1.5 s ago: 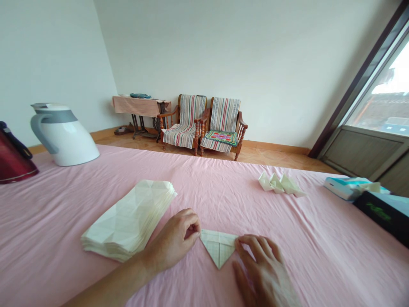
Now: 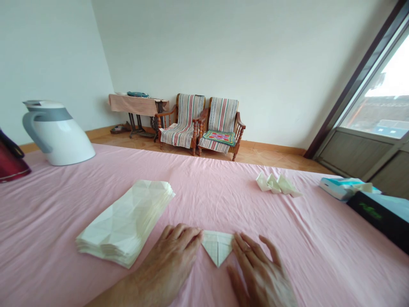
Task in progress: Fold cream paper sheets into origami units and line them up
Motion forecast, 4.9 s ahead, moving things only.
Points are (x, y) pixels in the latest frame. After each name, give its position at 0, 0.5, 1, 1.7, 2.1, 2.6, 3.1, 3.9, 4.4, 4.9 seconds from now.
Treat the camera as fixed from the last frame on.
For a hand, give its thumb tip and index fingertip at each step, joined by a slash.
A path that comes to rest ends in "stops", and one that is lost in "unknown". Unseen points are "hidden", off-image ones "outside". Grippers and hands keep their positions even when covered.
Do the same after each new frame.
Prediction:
folded cream paper sheet: (217, 246) (218, 244) (218, 244) (218, 245) (218, 245) (217, 244) (217, 246) (218, 233) (223, 227) (222, 228)
left hand: (183, 258)/(205, 239) (187, 258)/(207, 238) (195, 235)/(205, 227) (192, 239)/(198, 247) (194, 242)/(205, 248) (196, 235)/(205, 232) (194, 238)/(203, 236) (199, 210)/(206, 219) (212, 217)/(221, 203) (221, 235)/(223, 220)
right hand: (238, 261)/(229, 243) (237, 258)/(234, 234) (247, 249)/(240, 230) (250, 251)/(241, 253) (245, 254)/(233, 242) (243, 249)/(234, 239) (243, 248)/(233, 235) (233, 267)/(229, 263) (234, 248)/(232, 248) (233, 246)/(231, 248)

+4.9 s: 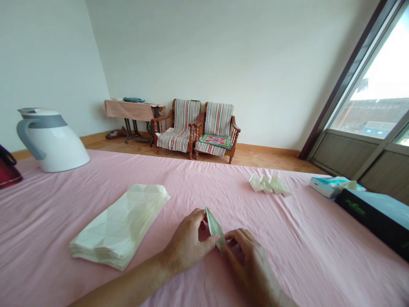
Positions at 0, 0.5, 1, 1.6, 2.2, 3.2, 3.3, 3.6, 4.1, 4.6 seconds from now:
folded cream paper sheet: (215, 229) (212, 234) (221, 245) stops
left hand: (214, 235)/(216, 221) (204, 235)/(216, 219) (208, 236)/(215, 226) (202, 245)/(219, 243) (216, 261)/(225, 261) (213, 264)/(220, 267) (213, 265)/(222, 266) (213, 265)/(223, 267) (210, 267)/(227, 264) (209, 268)/(220, 267)
right hand: (225, 245)/(224, 248) (227, 246)/(227, 239) (231, 240)/(226, 240) (236, 243)/(227, 246) (237, 251)/(222, 248) (233, 265)/(222, 274) (237, 260)/(225, 264) (240, 253)/(227, 248) (227, 250)/(221, 238) (229, 244)/(217, 228)

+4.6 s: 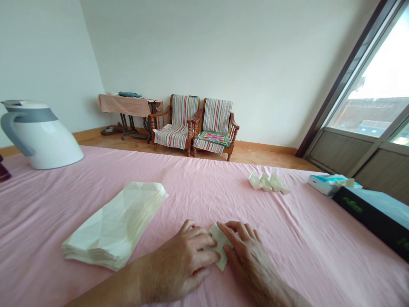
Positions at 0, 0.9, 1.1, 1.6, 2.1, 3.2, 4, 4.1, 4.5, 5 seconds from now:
left hand: (209, 268)/(221, 267) (211, 268)/(221, 264) (211, 262)/(221, 263) (209, 259)/(205, 257) (209, 248)/(205, 258) (206, 239)/(216, 238) (213, 241)/(216, 244) stops
right hand: (229, 242)/(216, 226) (241, 252)/(225, 234) (248, 256)/(226, 242) (237, 255)/(227, 241) (231, 247)/(224, 253) (227, 230)/(232, 242) (233, 230)/(232, 237) (240, 230)/(233, 231) (233, 252)/(222, 249) (244, 251)/(230, 247)

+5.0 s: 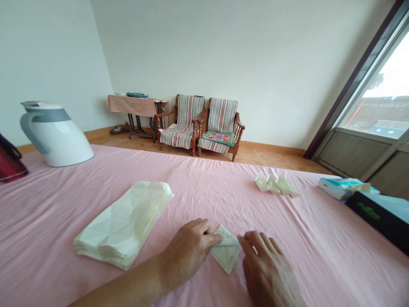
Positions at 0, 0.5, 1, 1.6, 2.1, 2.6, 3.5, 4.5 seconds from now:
left hand: (221, 243)/(223, 247) (207, 239)/(206, 246) (207, 242)/(206, 246) (219, 250)/(227, 248) (212, 255)/(216, 259) (211, 252)/(212, 262) (215, 251)/(215, 257) (215, 243)/(221, 242)
right hand: (252, 256)/(237, 251) (242, 256)/(224, 243) (241, 257)/(228, 253) (239, 260)/(223, 249) (249, 260)/(237, 254) (241, 263)/(227, 253) (238, 266)/(221, 250) (239, 248)/(228, 227)

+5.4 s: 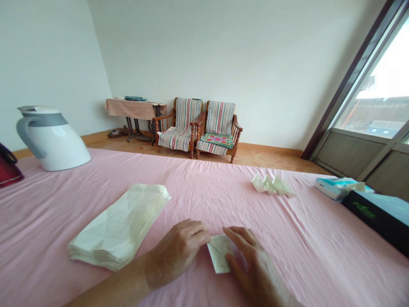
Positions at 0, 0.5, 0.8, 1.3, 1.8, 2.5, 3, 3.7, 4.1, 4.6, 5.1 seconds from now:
folded cream paper sheet: (222, 253) (223, 256) (230, 238) (224, 256) (222, 252) (220, 248) (219, 247) (218, 251) stops
left hand: (208, 239)/(212, 247) (208, 248)/(223, 246) (213, 253)/(216, 231) (215, 253)/(216, 263) (214, 254)/(209, 267) (210, 258)/(205, 261) (206, 256)/(202, 259) (205, 251)/(201, 258) (203, 253)/(200, 257) (213, 254)/(222, 261) (216, 258)/(224, 266)
right hand: (234, 254)/(222, 231) (235, 243)/(226, 246) (242, 238)/(241, 242) (240, 251)/(231, 251) (238, 257)/(230, 267) (236, 259)/(234, 266) (237, 256)/(233, 259) (230, 252)/(236, 264) (231, 251)/(235, 263) (229, 250)/(234, 261) (243, 255)/(232, 258)

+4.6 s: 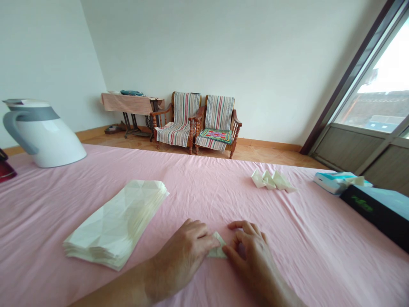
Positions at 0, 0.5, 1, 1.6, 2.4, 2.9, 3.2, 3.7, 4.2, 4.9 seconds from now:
left hand: (212, 250)/(220, 256) (215, 253)/(222, 261) (216, 253)/(224, 259) (214, 252)/(223, 257) (204, 236)/(195, 252) (198, 260)/(197, 259) (198, 261)/(201, 257) (199, 262)/(198, 263) (199, 255)/(195, 261) (198, 254)/(205, 250)
right hand: (228, 245)/(233, 256) (241, 250)/(230, 253) (237, 274)/(221, 261) (243, 271)/(234, 275) (233, 271)/(214, 255) (235, 274)/(215, 259) (235, 272)/(214, 258) (237, 274)/(215, 258) (236, 273)/(215, 257) (235, 274)/(215, 260)

